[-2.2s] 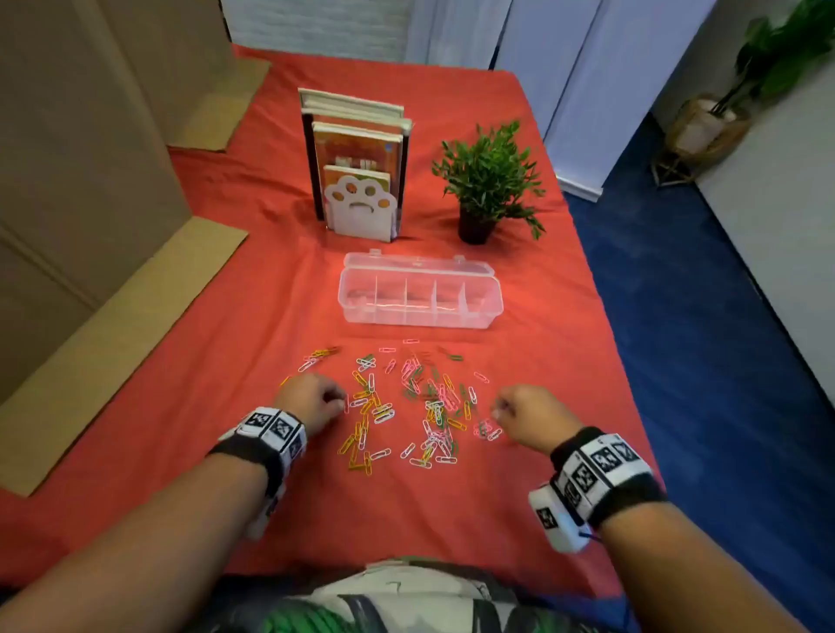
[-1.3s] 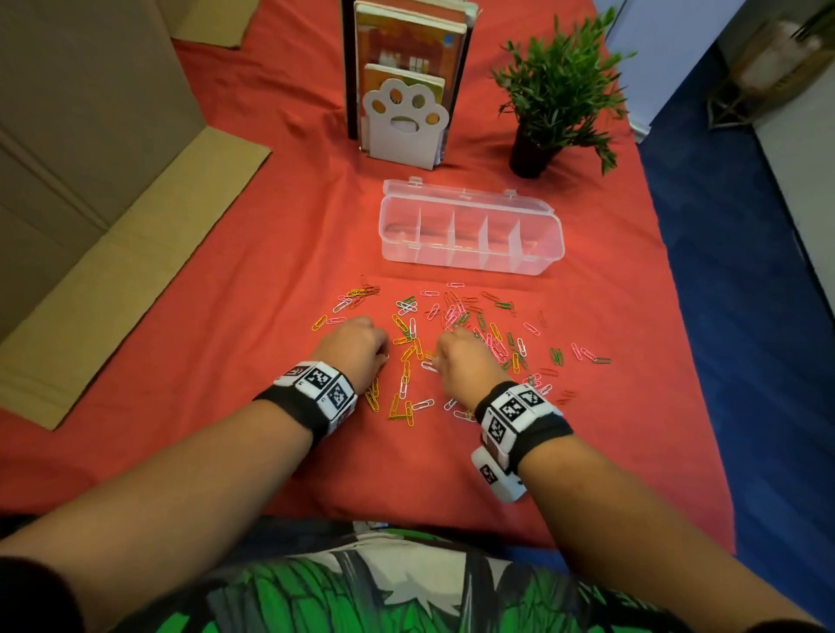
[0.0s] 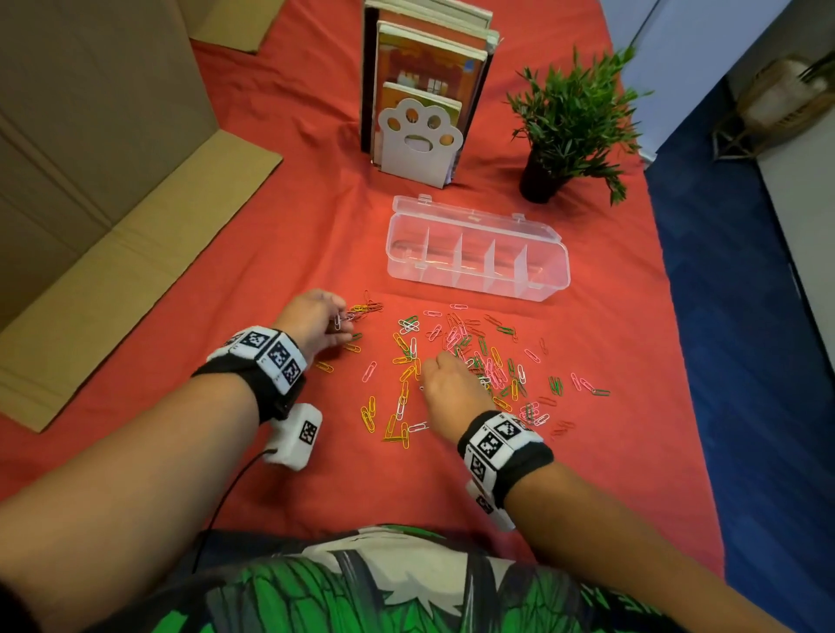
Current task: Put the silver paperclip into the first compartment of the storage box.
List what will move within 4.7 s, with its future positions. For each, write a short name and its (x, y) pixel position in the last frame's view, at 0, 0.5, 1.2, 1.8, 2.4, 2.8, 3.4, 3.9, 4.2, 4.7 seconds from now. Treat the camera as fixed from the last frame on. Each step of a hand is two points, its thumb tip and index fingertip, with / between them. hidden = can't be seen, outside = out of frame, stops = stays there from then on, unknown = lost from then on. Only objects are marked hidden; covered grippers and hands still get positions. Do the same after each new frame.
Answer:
bunch of silver paperclips: (338, 321) hidden hidden hidden hidden hidden (367, 356) hidden hidden hidden
left hand: (332, 312)/(346, 304) (343, 327)/(339, 328) (346, 342)/(344, 345) (355, 343)/(354, 339) (350, 339)/(346, 339) (350, 336)/(344, 332) (364, 344)/(381, 346) (410, 393)/(394, 387) (399, 384)/(391, 379) (399, 405)/(394, 403)
right hand: (441, 389)/(427, 377) (426, 327)/(414, 329) (447, 332)/(436, 325) (425, 347)/(440, 350) (434, 330)/(425, 317) (420, 340)/(415, 332) (435, 354)/(423, 342) (455, 351)/(453, 350) (453, 359)/(445, 352) (448, 370)/(438, 353)

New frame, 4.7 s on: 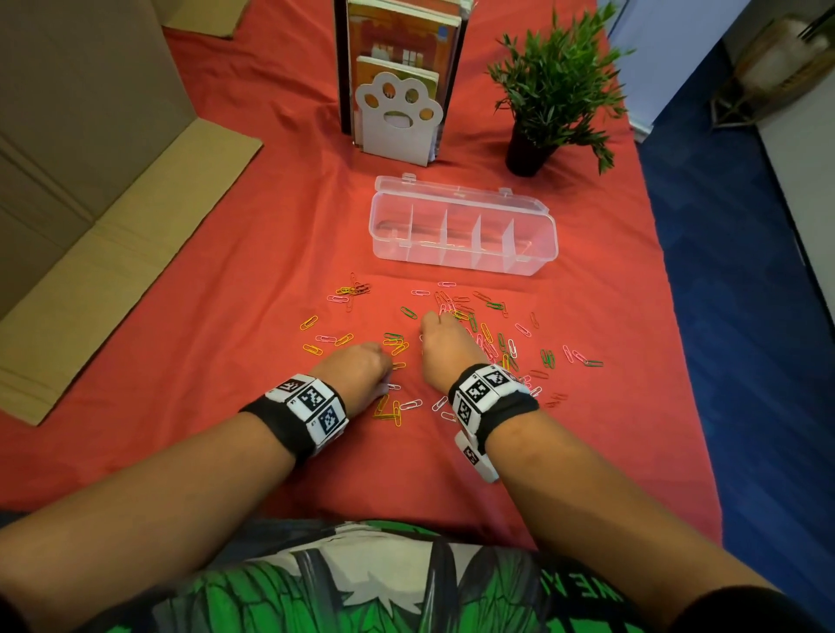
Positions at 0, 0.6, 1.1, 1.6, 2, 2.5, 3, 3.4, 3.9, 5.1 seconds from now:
bunch of silver paperclips: hidden (403, 356) hidden hidden hidden hidden (434, 375) (435, 371) hidden hidden
bunch of silver paperclips: hidden (485, 363) (495, 371) (505, 378) (513, 383) (507, 383) (501, 382) (521, 387) hidden (528, 373)
left hand: (388, 384)/(383, 383) (398, 348)/(417, 351) (416, 402)/(410, 394) (413, 396)/(400, 386) (417, 386)/(406, 391) (458, 401)/(441, 397) (433, 378)/(423, 384) (433, 361)/(454, 365) (474, 400)/(481, 392) (458, 376)/(451, 388)
right hand: (436, 347)/(426, 331) (467, 346)/(470, 342) (507, 406)/(492, 391) (473, 375)/(464, 363) (505, 367)/(498, 355) (473, 411)/(465, 395) (498, 391)/(489, 383) (500, 369)/(504, 367) (517, 357)/(521, 337) (519, 353)/(518, 355)

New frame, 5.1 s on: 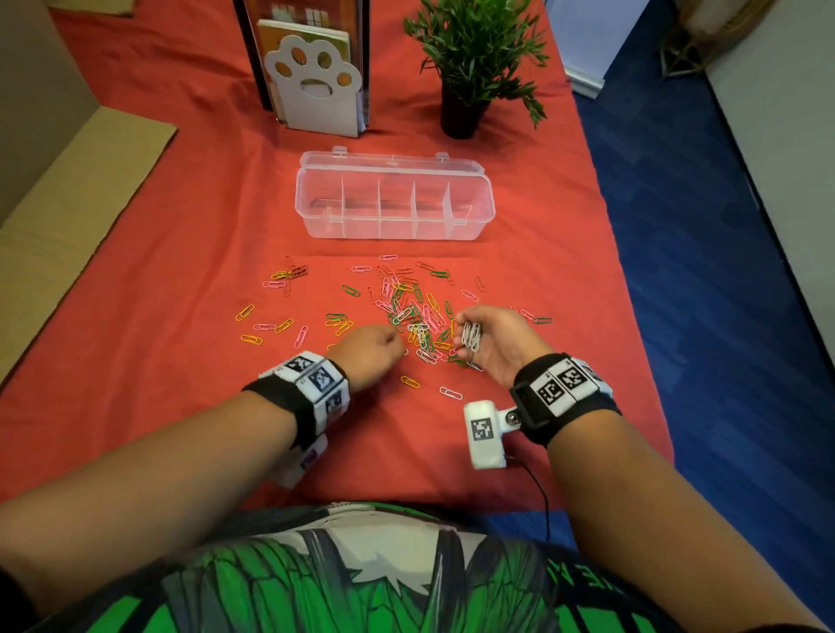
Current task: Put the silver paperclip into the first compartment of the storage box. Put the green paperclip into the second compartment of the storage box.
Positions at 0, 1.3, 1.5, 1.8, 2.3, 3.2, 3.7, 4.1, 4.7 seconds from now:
bunch of silver paperclips: hidden hidden hidden hidden (385, 331) (308, 202) (312, 201) hidden hidden
bunch of silver paperclips: (471, 335) hidden hidden hidden hidden (431, 271) (385, 229) hidden hidden
left hand: (402, 348)/(397, 360) (371, 337)/(371, 339) (400, 350)/(395, 347) (418, 358)/(409, 351) (393, 322)/(393, 333) (317, 178)/(324, 178) (289, 183)/(293, 173) (275, 273)/(281, 260) (388, 314)/(396, 305)
right hand: (461, 317)/(458, 319) (441, 335)/(426, 336) (439, 340)/(430, 343) (439, 330)/(442, 322) (481, 323)/(467, 327) (424, 254)/(412, 250) (385, 221)/(366, 208) (332, 186)/(324, 170) (475, 323)/(464, 326)

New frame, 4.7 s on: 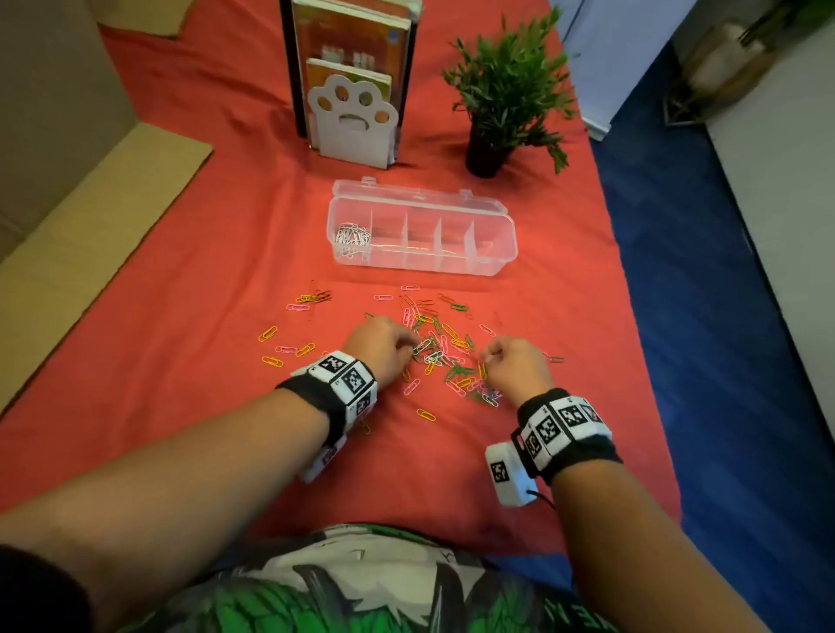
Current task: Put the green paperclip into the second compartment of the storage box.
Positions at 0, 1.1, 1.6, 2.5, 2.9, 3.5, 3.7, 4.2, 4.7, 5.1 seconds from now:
small bunch of silver paperclips: hidden (398, 337) hidden hidden hidden hidden hidden hidden (384, 314) (362, 279)
small bunch of silver paperclips: hidden hidden hidden (496, 354) hidden hidden hidden hidden (464, 339) (436, 305)
left hand: (410, 346)/(417, 337) (389, 341)/(408, 336) (434, 357)/(434, 355) (423, 359)/(420, 341) (413, 339)/(411, 343) (409, 321)/(418, 336) (420, 351)/(418, 348) (419, 360)/(414, 356) (383, 310)/(394, 306) (356, 267)/(373, 267)
right hand: (494, 359)/(482, 361) (476, 362)/(471, 346) (500, 355)/(480, 342) (501, 354)/(491, 350) (486, 379)/(469, 378) (473, 372)/(467, 375) (487, 362)/(482, 357) (474, 378)/(473, 365) (460, 329)/(452, 321) (439, 304)/(426, 290)

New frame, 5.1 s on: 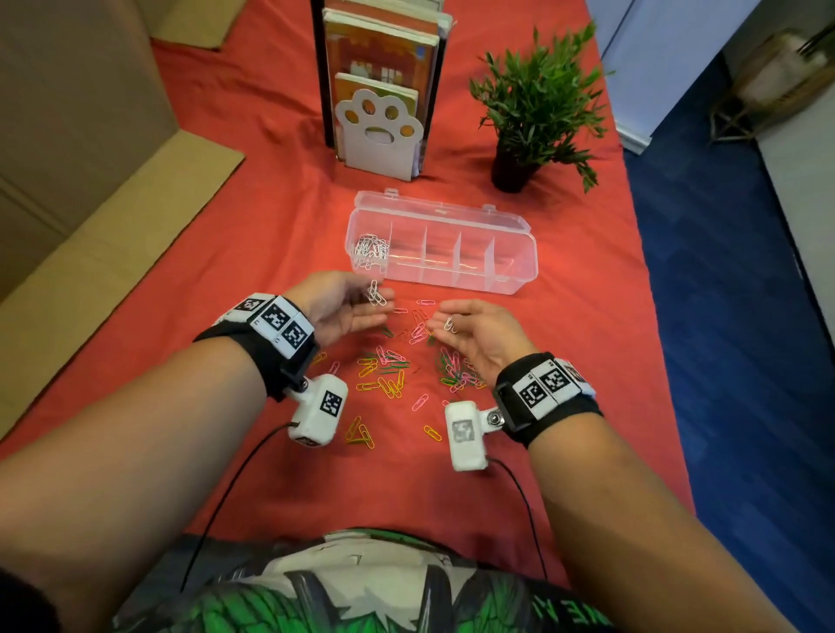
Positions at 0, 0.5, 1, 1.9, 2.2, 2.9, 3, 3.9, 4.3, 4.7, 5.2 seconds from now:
small bunch of silver paperclips: (449, 324) (417, 256) hidden hidden hidden hidden hidden hidden hidden hidden hidden
left hand: (371, 281)/(387, 282) (347, 235)/(337, 218) (321, 288)/(326, 278) (329, 394)/(327, 395) (334, 362)/(341, 359) (366, 350)/(365, 345) (364, 348)/(363, 346) (370, 351)/(372, 346) (374, 326)/(382, 314) (385, 328)/(385, 326) (403, 310)/(410, 315)
right hand: (452, 322)/(439, 308) (425, 247)/(408, 245) (397, 260)/(378, 262) (408, 367)/(403, 358) (431, 357)/(427, 359) (415, 364)/(409, 351) (412, 362)/(408, 351) (439, 351)/(421, 352) (392, 357)/(393, 347) (458, 340)/(453, 330) (475, 329)/(482, 320)

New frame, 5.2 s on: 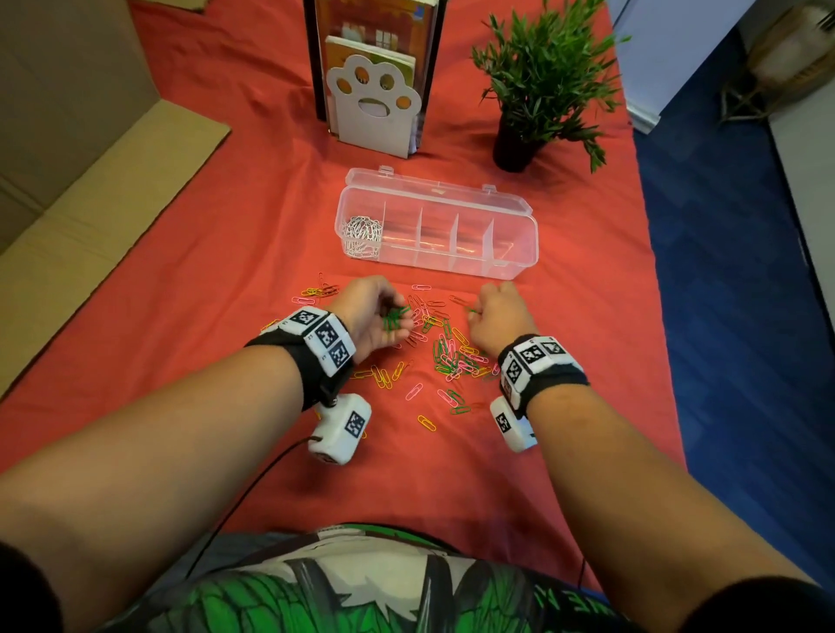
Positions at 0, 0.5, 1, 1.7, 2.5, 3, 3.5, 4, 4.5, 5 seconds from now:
bunch of green paperclips: (393, 317) (407, 319) (419, 320) hidden hidden hidden hidden (420, 339) (411, 328) (403, 318)
left hand: (396, 296)/(404, 301) (431, 312)/(427, 316) (411, 319)/(410, 320) (421, 311)/(420, 314) (438, 356)/(443, 348) (427, 354)/(424, 348) (418, 354)/(413, 354) (443, 316)/(445, 329) (437, 347)/(426, 347) (420, 305)/(421, 308)
right hand: (473, 315)/(480, 306) (482, 321)/(477, 308) (451, 321)/(459, 323) (494, 322)/(496, 323) (491, 369)/(465, 365) (461, 352)/(475, 351) (483, 345)/(476, 331) (479, 351)/(470, 350) (490, 343)/(487, 344) (489, 324)/(484, 307)

